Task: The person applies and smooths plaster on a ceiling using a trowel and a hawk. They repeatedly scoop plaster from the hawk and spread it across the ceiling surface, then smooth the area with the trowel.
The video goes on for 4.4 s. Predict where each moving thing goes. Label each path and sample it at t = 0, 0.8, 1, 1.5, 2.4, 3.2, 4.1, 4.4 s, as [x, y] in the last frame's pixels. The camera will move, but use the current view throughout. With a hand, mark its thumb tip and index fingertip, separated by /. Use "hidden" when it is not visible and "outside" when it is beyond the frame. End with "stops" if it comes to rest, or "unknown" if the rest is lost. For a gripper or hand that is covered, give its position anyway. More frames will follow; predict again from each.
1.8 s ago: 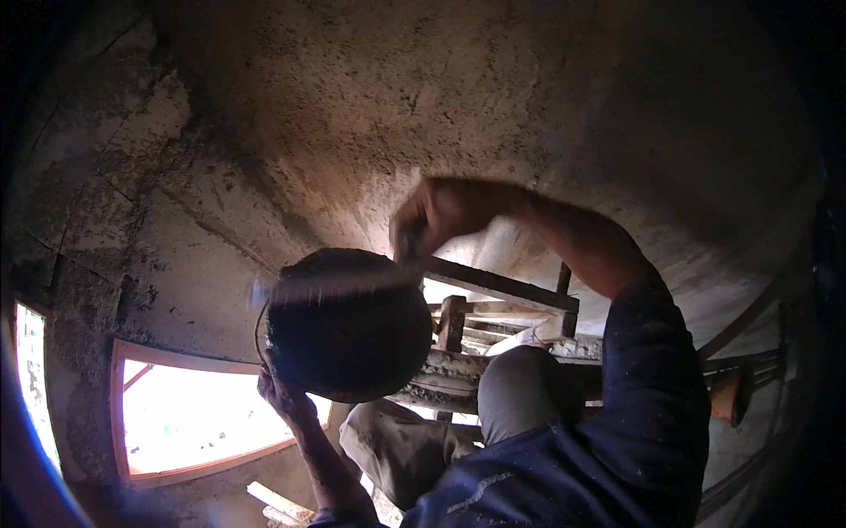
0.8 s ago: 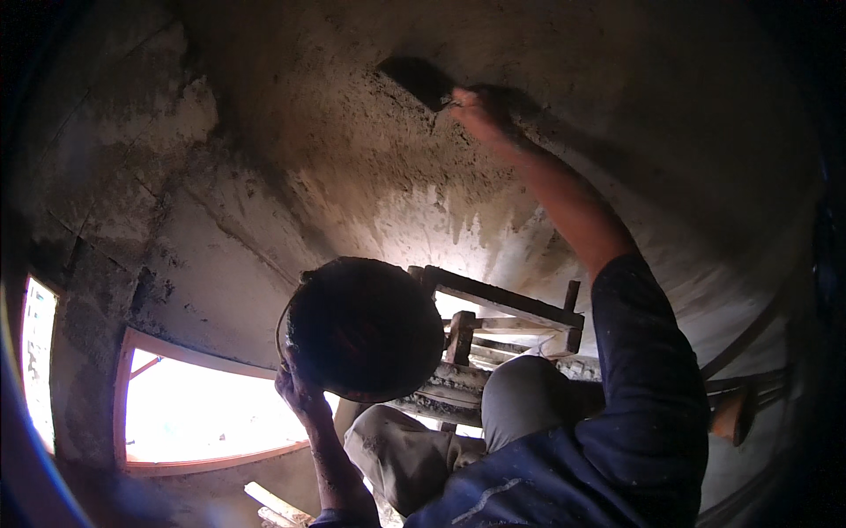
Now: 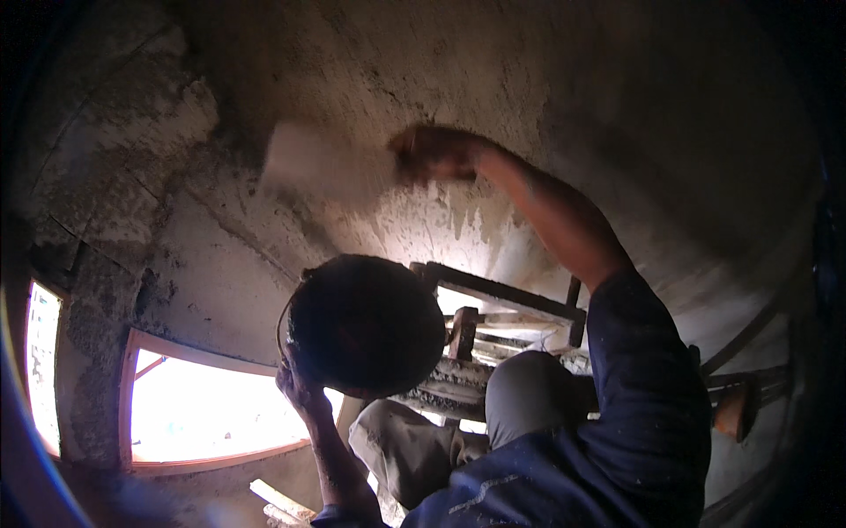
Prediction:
dark mortar bucket: [364, 326] [361, 319] [369, 313] [373, 308] [354, 331] [354, 339] [362, 325] [372, 285]
metal trowel with wooden handle: [350, 166] [404, 320] hidden hidden [410, 352] [95, 440] hidden hidden
left hand: [291, 351]/[312, 360] [303, 322]/[312, 336] [311, 314]/[319, 330] [330, 309]/[331, 323] [289, 340]/[311, 356] [293, 365]/[309, 380] [281, 338]/[279, 321] [293, 297]/[288, 268]
right hand: [405, 173]/[403, 168] [430, 321]/[423, 308] [418, 328]/[398, 320] [424, 335]/[419, 326] [451, 343]/[444, 337] [315, 289]/[296, 286] [412, 322]/[408, 305] [466, 331]/[471, 285]

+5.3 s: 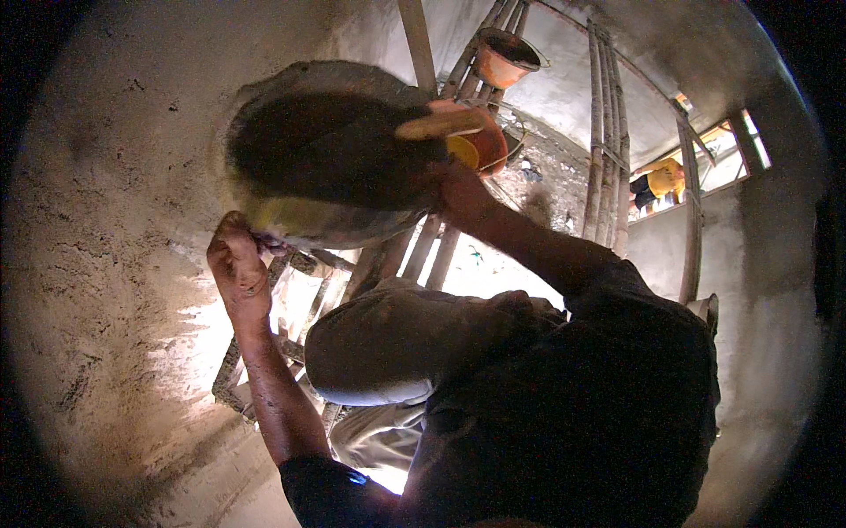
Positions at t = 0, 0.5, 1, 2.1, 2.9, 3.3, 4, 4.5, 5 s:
dark mortar bucket: [337, 156] [496, 50] [530, 47] [488, 63] [479, 76] stops
long wooden plastering float: hidden [512, 145] [512, 145] [512, 145] [512, 145] [512, 145] [524, 145] [560, 161] [586, 88]
left hand: [239, 227]/[249, 224] [285, 300]/[255, 295] [276, 299]/[256, 304] [271, 332]/[253, 331] [267, 337]/[251, 342] [270, 340]/[255, 341] [272, 334]/[257, 333] [283, 317]/[264, 323] [282, 294]/[266, 302]
right hand: [424, 167]/[414, 155] [555, 103]/[549, 86] [546, 78]/[549, 67] [490, 81]/[500, 79] [491, 103]/[496, 90] [494, 127]/[494, 126] [520, 144]/[521, 144] [565, 155]/[568, 153] [618, 108]/[620, 101]

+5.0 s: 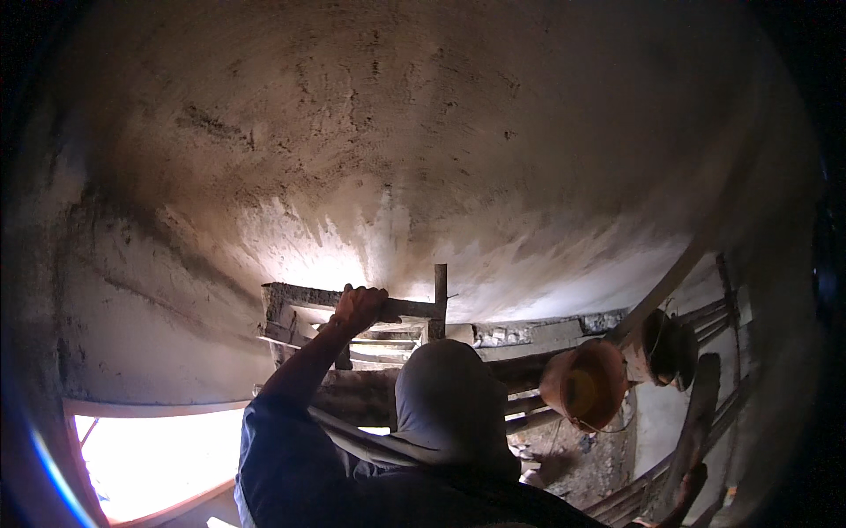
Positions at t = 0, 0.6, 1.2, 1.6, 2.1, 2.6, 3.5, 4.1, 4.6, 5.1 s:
long wooden plastering float: [691, 433] [466, 182] [313, 231] [185, 218] [153, 216] [137, 206] [179, 130] [189, 135] [228, 167] [226, 146]
left hand: [394, 316]/[379, 303] [394, 311]/[382, 292] [310, 244]/[309, 240] [190, 216]/[187, 215] [162, 195]/[160, 193] [136, 215]/[136, 210] [166, 128]/[160, 136] [164, 128]/[164, 140] [234, 186]/[223, 191] [235, 174]/[225, 180]
right hand: [689, 462]/[697, 458] [513, 256]/[519, 230] [362, 280]/[368, 250] [377, 337]/[376, 311] [380, 341]/[376, 316] [388, 341]/[374, 312] [372, 334]/[376, 322] stops

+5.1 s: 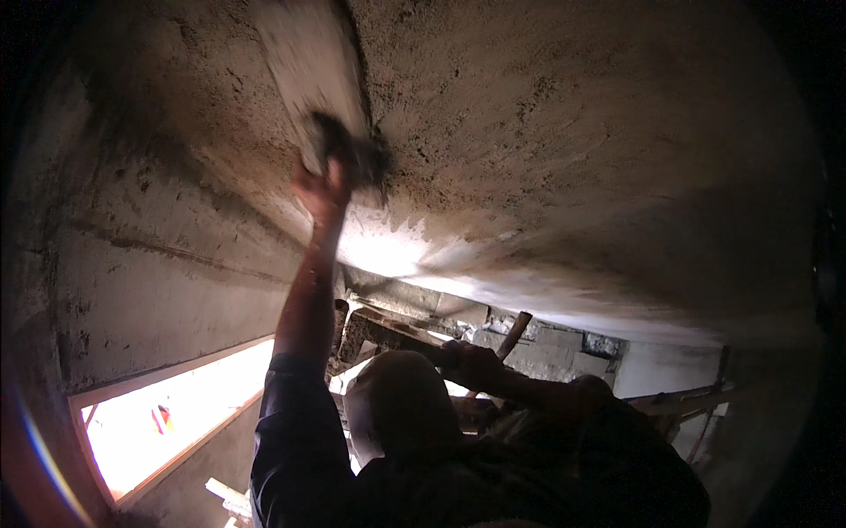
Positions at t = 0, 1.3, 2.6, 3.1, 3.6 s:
long wooden plastering float: [324, 95] [416, 118] [493, 142] [592, 116] [536, 107]
left hand: [333, 150]/[310, 143] [419, 186]/[387, 170] [494, 212]/[462, 189] [586, 198]/[550, 150] [563, 105]/[509, 75]

